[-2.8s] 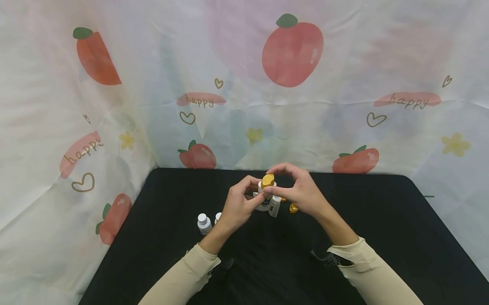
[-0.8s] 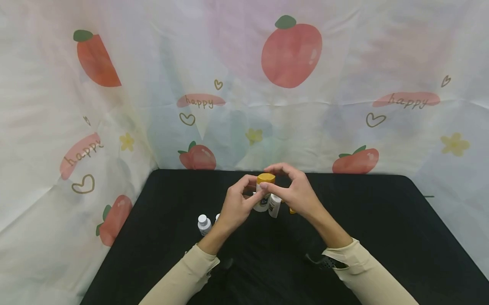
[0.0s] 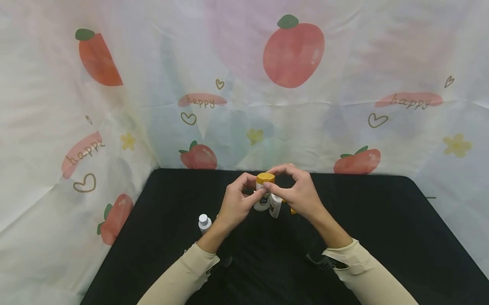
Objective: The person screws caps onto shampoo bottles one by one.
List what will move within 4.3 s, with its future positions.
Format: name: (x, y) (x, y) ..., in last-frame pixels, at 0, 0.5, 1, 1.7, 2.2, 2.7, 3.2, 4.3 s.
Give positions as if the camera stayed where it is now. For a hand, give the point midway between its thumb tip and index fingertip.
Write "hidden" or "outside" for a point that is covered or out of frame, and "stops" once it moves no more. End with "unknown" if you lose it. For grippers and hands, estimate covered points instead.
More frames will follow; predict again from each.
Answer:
white shampoo bottle: (263, 197) (263, 198) (261, 201) (256, 205) (251, 209) (247, 212) (242, 218) (241, 224)
gold oval bottle cap: (265, 178) (265, 179) (263, 182) (258, 188) (252, 194) (248, 200) (243, 204) (241, 211)
left hand: (273, 186) (273, 186) (272, 189) (267, 195) (261, 200) (256, 206) (252, 210) (249, 218)
right hand: (275, 180) (274, 180) (272, 182) (266, 189) (261, 195) (256, 200) (252, 205) (249, 212)

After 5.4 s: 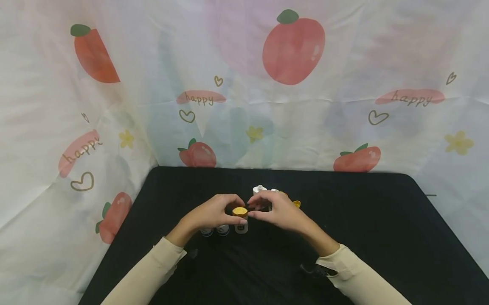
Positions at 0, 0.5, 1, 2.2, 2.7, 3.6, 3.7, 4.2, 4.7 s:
left hand: (254, 214) (258, 196) (261, 190) (265, 188) (269, 192) (268, 194) (267, 193) (266, 191) (267, 188)
right hand: (258, 210) (273, 201) (289, 194) (302, 200) (302, 203) stops

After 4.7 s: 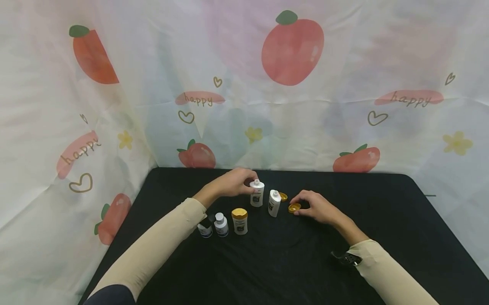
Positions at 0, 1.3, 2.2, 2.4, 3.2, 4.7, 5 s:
white shampoo bottle: (257, 194) (248, 182) (248, 184) (249, 183) (256, 189) (265, 193) (264, 192)
gold oval bottle cap: (294, 207) (296, 190) (292, 183) (290, 181) (280, 172) (267, 173) (267, 174)
left hand: (267, 189) (257, 175) (257, 176) (259, 175) (268, 181) (277, 183) (277, 184)
right hand: (301, 208) (303, 192) (300, 183) (297, 182) (289, 173) (276, 174) (276, 175)

